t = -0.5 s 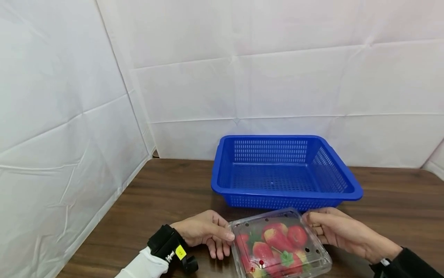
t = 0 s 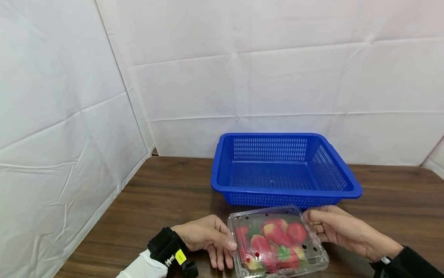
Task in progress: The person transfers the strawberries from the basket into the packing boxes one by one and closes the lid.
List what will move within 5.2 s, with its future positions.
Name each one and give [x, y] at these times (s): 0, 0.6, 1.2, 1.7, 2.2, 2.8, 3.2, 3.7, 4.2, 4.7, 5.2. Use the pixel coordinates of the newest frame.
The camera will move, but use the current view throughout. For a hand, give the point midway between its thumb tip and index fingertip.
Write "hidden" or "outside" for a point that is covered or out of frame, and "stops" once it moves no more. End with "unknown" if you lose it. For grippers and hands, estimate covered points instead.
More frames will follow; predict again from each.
right hand: [306, 215] [306, 215] [307, 217] [309, 220] [315, 234] [318, 247] stops

